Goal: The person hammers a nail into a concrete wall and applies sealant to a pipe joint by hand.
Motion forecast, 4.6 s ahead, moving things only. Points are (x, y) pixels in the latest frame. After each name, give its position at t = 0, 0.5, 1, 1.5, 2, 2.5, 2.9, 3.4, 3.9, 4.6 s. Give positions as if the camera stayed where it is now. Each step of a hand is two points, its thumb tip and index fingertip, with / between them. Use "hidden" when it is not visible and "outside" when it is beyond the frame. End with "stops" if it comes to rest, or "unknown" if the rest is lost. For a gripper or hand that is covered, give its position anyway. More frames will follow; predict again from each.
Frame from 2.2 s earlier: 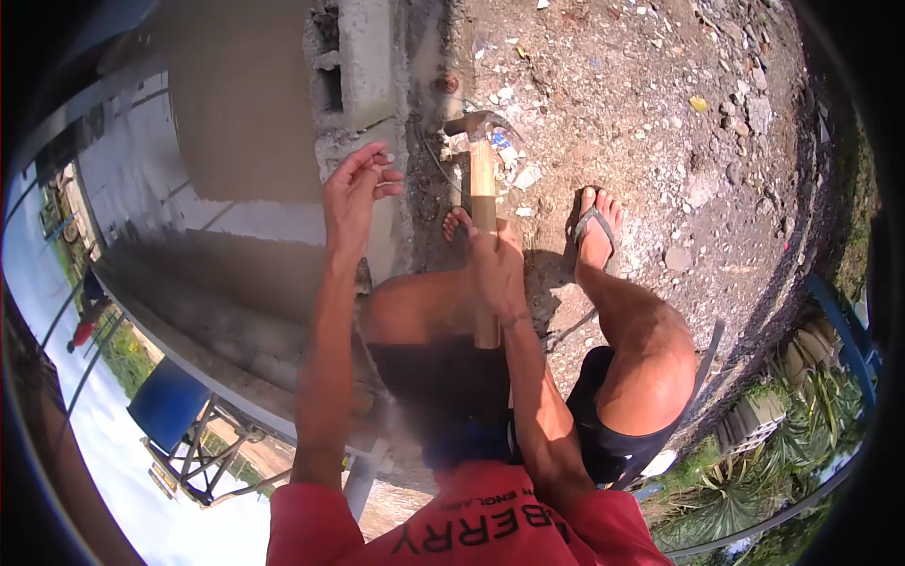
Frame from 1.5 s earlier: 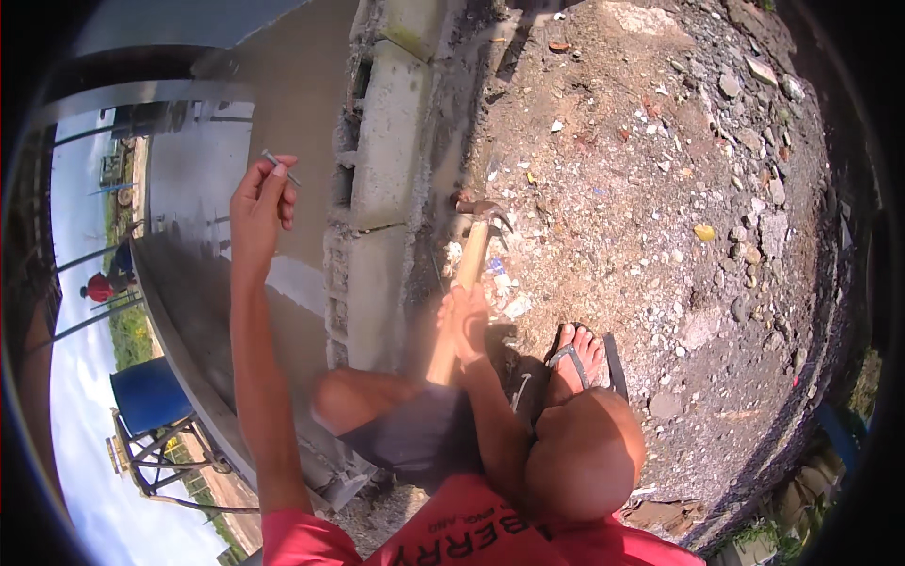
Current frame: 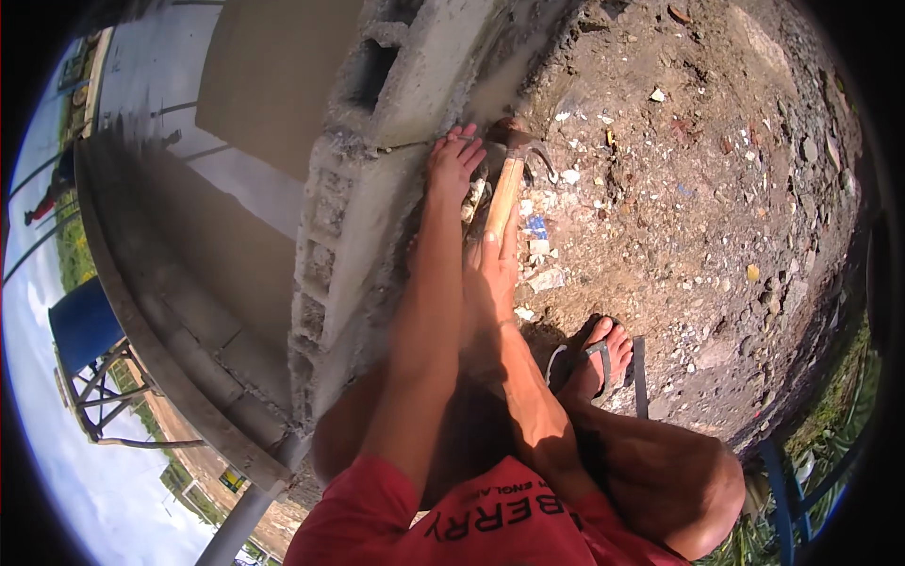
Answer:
claw hammer with wooden handle: (499, 212) (508, 221) (495, 217) (517, 225) (484, 223) (509, 227) (481, 233) (492, 238) (510, 227) (483, 224)
steel nail: (458, 137) (453, 135) (455, 135) (454, 137) (441, 139) (452, 136) (445, 139) (431, 169) (445, 136) (449, 131)
left hand: (456, 135)/(460, 130) (452, 135)/(457, 129) (453, 131)/(460, 125) (448, 136)/(454, 131) (443, 135)/(449, 128) (448, 136)/(453, 129) (439, 135)/(446, 126) (434, 166)/(439, 162) (447, 132)/(454, 127) (443, 131)/(450, 127)
right hand: (495, 234)/(524, 208) (500, 238)/(527, 210) (503, 234)/(528, 207) (506, 239)/(531, 215) (496, 239)/(518, 210) (500, 244)/(525, 218) (488, 244)/(511, 217) (489, 255)/(509, 223) (503, 239)/(531, 213) (490, 235)/(518, 208)

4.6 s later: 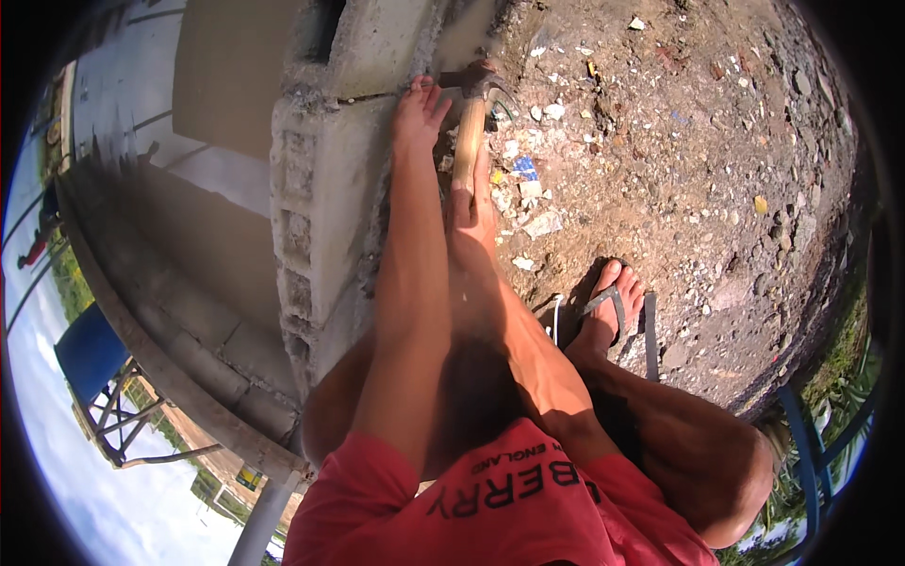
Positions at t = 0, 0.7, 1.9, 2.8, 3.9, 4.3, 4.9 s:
claw hammer with wooden handle: (464, 170) (480, 184) (448, 177) (452, 172) (502, 174) (471, 178) (477, 172)
steel nail: (420, 86) (412, 112) (404, 97) (397, 97) (410, 100) stops
left hand: (414, 87)/(420, 82) (414, 105)/(420, 102) (410, 93)/(417, 89) (389, 94)/(397, 89) (397, 96)/(407, 94) (402, 92)/(414, 90) (398, 90)/(411, 87)
right hand: (472, 180)/(500, 150) (476, 187)/(493, 153) (453, 203)/(470, 169) (460, 190)/(477, 153) (495, 196)/(514, 171) (459, 199)/(480, 172) (471, 189)/(487, 162)

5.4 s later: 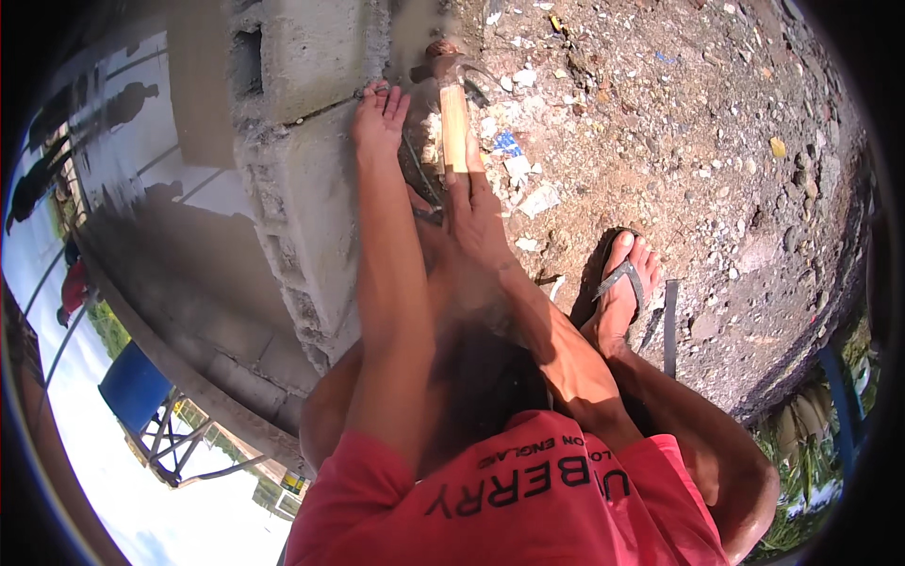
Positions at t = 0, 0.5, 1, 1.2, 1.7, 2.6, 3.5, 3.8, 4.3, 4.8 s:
claw hammer with wooden handle: (457, 158) (490, 155) (464, 165) (459, 163) (453, 164) (461, 156) (447, 173) (535, 144) (580, 119) (307, 112)
steel nail: (375, 92) (397, 98) (386, 86) (387, 83) (388, 81) (386, 80) (370, 104) (414, 101) (497, 24) (104, 155)
left hand: (364, 91)/(378, 84) (384, 94)/(397, 93) (379, 84)/(391, 80) (383, 81)/(392, 76) (386, 78)/(394, 70) (387, 77)/(393, 68) (376, 95)/(390, 92) (399, 93)/(418, 86) (495, 44)/(514, 24) (99, 150)/(115, 120)
right hand: (448, 170)/(463, 140) (474, 172)/(490, 149) (458, 191)/(479, 159) (451, 186)/(469, 157) (450, 173)/(467, 143) (450, 171)/(451, 164) (450, 182)/(466, 142) (527, 149)/(561, 117) (564, 123)/(601, 99) (322, 163)/(340, 71)

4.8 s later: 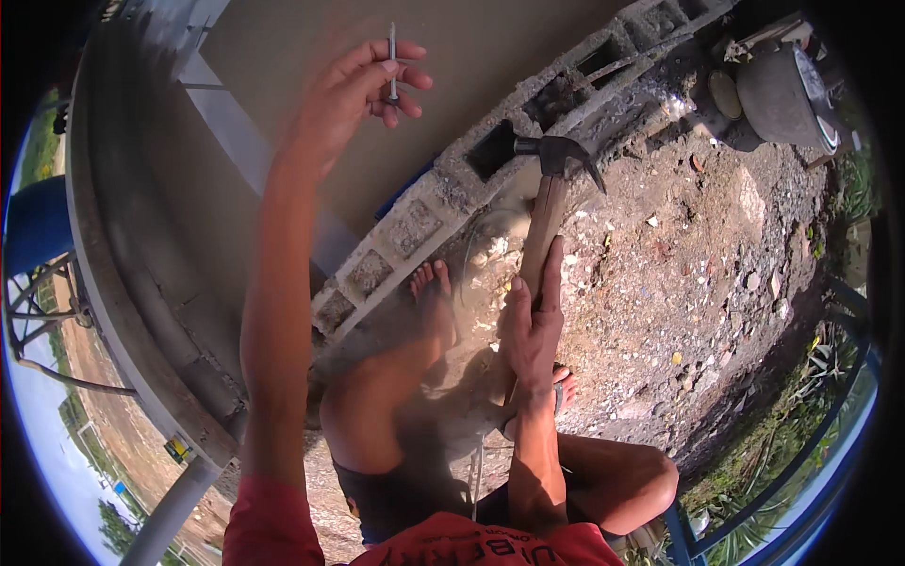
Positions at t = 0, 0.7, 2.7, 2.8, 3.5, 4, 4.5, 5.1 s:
claw hammer with wooden handle: (539, 243) (504, 182) (721, 315) (717, 300) (405, 98) (443, 134) (443, 141) (336, 129)
left hand: (409, 61)/(433, 57) (374, 211)/(376, 213) (414, 345)/(442, 360) (416, 360)/(445, 376) (299, 237)/(300, 229) (422, 272)/(440, 268) (457, 274)/(471, 271) (307, 278)/(326, 273)
right hand: (534, 282)/(570, 243) (500, 232)/(520, 195) (703, 434)/(744, 326) (714, 450)/(771, 313) (453, 105)/(428, 69) (497, 135)/(445, 108) (505, 127)/(445, 114) (334, 126)/(348, 121)

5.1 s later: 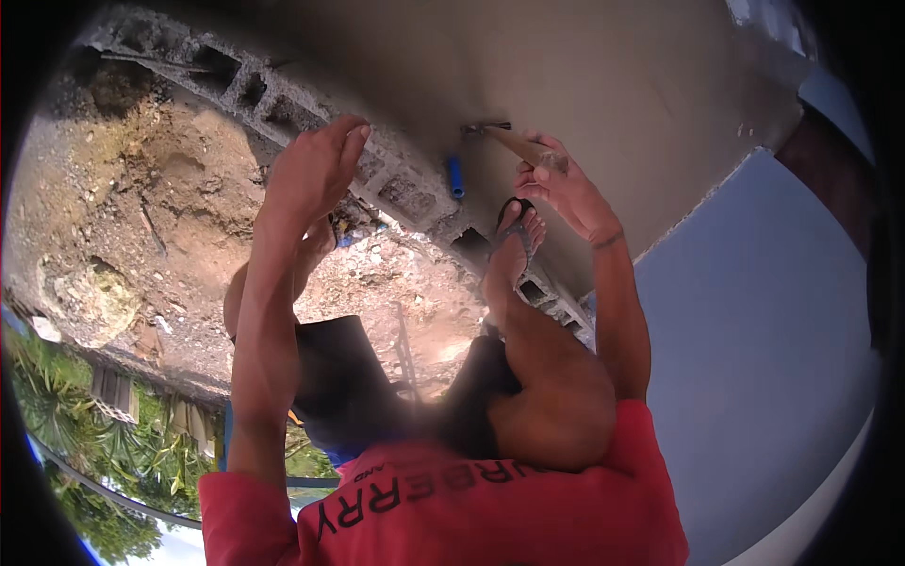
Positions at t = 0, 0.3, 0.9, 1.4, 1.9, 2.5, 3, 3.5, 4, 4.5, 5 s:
claw hammer with wooden handle: (520, 146) (517, 102) (459, 107) (446, 104) (475, 115) (467, 116) (468, 118) (485, 114) (501, 131) (504, 137) (510, 134)
left hand: (363, 129)/(359, 126) (341, 75)/(337, 70) (279, 121)/(272, 117) (266, 134)/(261, 131) (254, 143)/(246, 140) (244, 155)/(238, 148) (248, 158)/(238, 153) (259, 137)/(249, 138) (398, 97)/(404, 86) (394, 109)/(395, 104) (388, 96)/(388, 92)
right hand: (528, 168)/(522, 148) (511, 85)/(525, 77) (427, 79)/(437, 66) (404, 77)/(415, 61) (437, 71)/(448, 63) (424, 75)/(434, 69) (439, 67)/(446, 65) (461, 53)/(470, 61) (509, 70)/(515, 73) (519, 80)/(522, 83) (526, 80)/(528, 84)

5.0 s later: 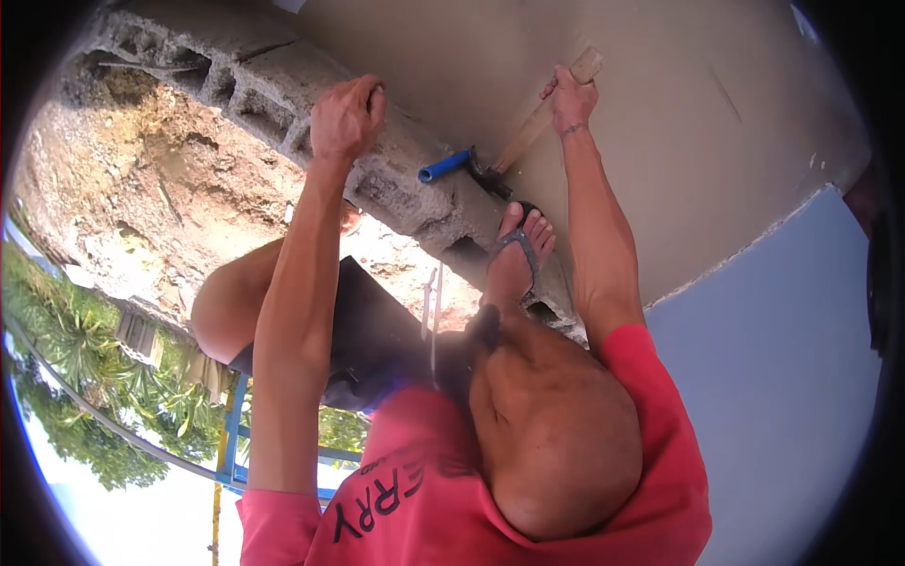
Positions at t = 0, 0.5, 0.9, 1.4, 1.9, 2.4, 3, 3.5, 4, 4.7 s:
claw hammer with wooden handle: (534, 126) (587, 157) (608, 109) (710, 187) (680, 226) (676, 252) (654, 215) (655, 232) (635, 238) (610, 206)
short blue plastic pipe: (445, 166) (445, 166) (445, 166) (528, 153) (512, 165) (513, 167) (391, 217) (406, 171) (400, 176) (369, 192)
left hand: (370, 80)/(373, 75) (370, 91)/(373, 86) (384, 82)/(390, 72) (521, 130)/(570, 124) (444, 133)/(464, 112) (513, 165)/(531, 162) (418, 230)/(409, 211) (428, 198)/(439, 179) (421, 201)/(425, 184) (379, 201)/(365, 201)
right hand: (555, 63)/(558, 67) (630, 122)/(629, 123) (651, 69)/(656, 78) (778, 184)/(775, 188) (712, 221)/(718, 227) (703, 251)/(708, 255) (684, 206)/(690, 210) (683, 229)/(686, 232) (636, 257)/(647, 233) (604, 232)/(618, 197)

